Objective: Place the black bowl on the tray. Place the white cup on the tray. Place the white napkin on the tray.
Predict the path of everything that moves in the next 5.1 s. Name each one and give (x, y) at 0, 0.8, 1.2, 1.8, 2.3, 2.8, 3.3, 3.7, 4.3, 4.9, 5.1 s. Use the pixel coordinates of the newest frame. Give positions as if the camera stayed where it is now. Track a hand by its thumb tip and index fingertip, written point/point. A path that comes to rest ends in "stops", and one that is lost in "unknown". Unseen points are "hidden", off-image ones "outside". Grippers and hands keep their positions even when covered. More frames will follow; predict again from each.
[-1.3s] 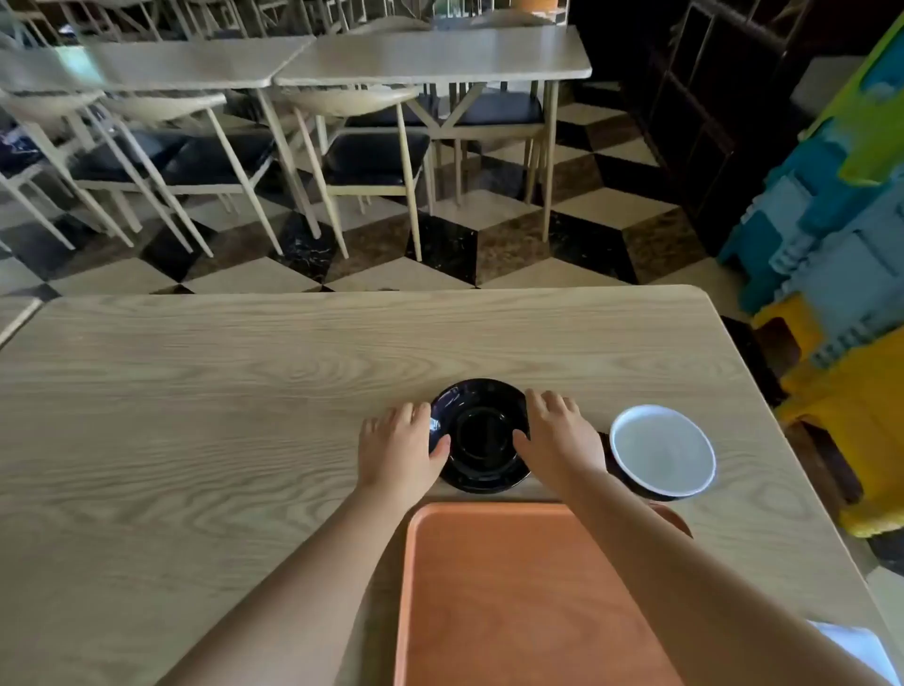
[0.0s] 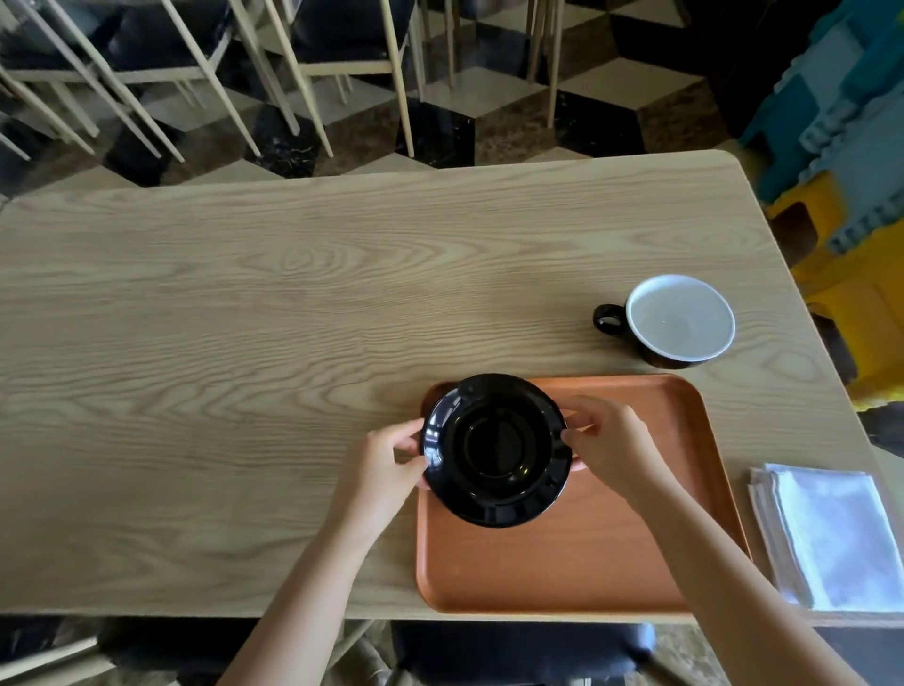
black shallow bowl: (496, 450) (499, 452) (516, 457) stops
white cup with black handle: (679, 321) (679, 321) (679, 321) (675, 322) (660, 408) (652, 408) (652, 400) stops
folded white napkin: (829, 537) (829, 537) (829, 537) (829, 537) (829, 537) (829, 537) (829, 537) (829, 537) (846, 552) (779, 553) (715, 546)
left hand: (423, 458)/(432, 413) (438, 429)/(436, 419) (628, 364)/(639, 307) (635, 362)/(627, 322) (622, 462)/(601, 426) (618, 463)/(600, 428) (613, 457)/(600, 418) (782, 547)/(776, 493) (819, 634)/(807, 582) (718, 570)/(678, 502) (663, 585)/(672, 534)
right hand: (573, 437)/(535, 409) (577, 430)/(565, 403) (700, 373)/(709, 313) (705, 374)/(711, 355) (692, 469)/(696, 405) (685, 459)/(692, 377) (686, 450)/(695, 370) (799, 523)/(813, 475) (873, 547)/(867, 515) (805, 557)/(846, 502) (742, 569)/(727, 506)

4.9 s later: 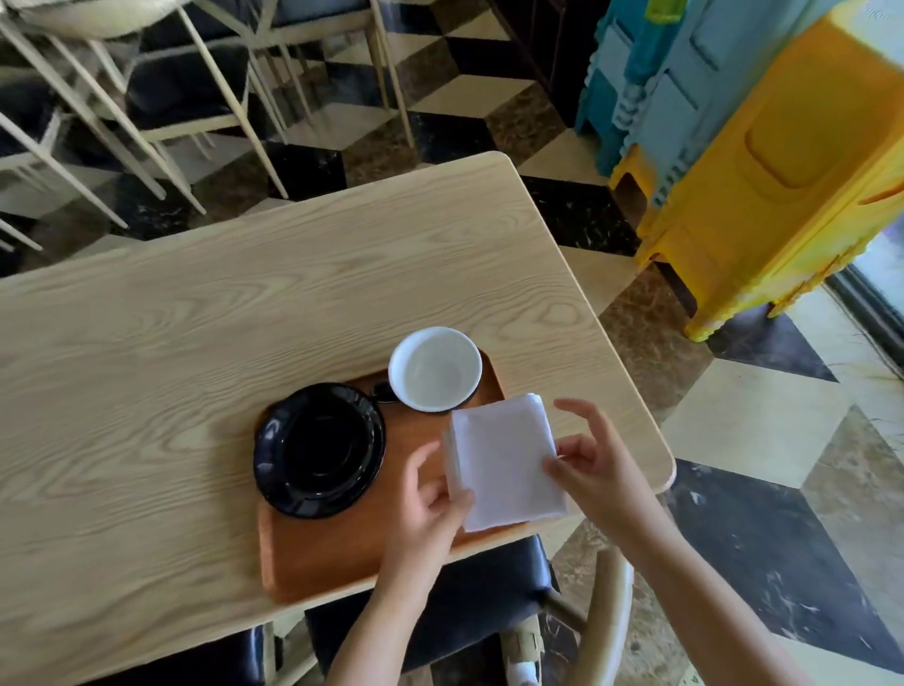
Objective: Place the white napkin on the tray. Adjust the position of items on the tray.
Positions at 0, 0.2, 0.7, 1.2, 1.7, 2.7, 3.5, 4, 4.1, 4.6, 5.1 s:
black shallow bowl: (319, 448) (319, 448) (319, 448) (319, 448) (307, 451) (291, 485) (304, 482) stops
white cup with black handle: (435, 369) (435, 369) (435, 369) (435, 369) (435, 369) (435, 369) (436, 370) (419, 384) stops
folded white napkin: (503, 463) (471, 473) (463, 479) (455, 481) (463, 479) (463, 479) (463, 479) (463, 479) (463, 479) (467, 476) (450, 485)
left hand: (482, 491)/(449, 447) (456, 518)/(446, 474) (453, 540)/(444, 491) (445, 531)/(441, 481) (324, 534)/(308, 487) (320, 558)/(304, 511) (395, 379)/(396, 374) (378, 393)/(379, 379) (378, 392)/(371, 373) (479, 535)/(476, 484) (449, 560)/(440, 499)
right hand: (543, 460)/(546, 409) (519, 486)/(495, 439) (505, 520)/(497, 471) (472, 498)/(474, 467) (381, 511)/(368, 475) (379, 525)/(368, 497) (479, 360)/(469, 342) (462, 376)/(446, 353) (459, 377)/(445, 352) (498, 496)/(484, 446) (482, 534)/(470, 469)

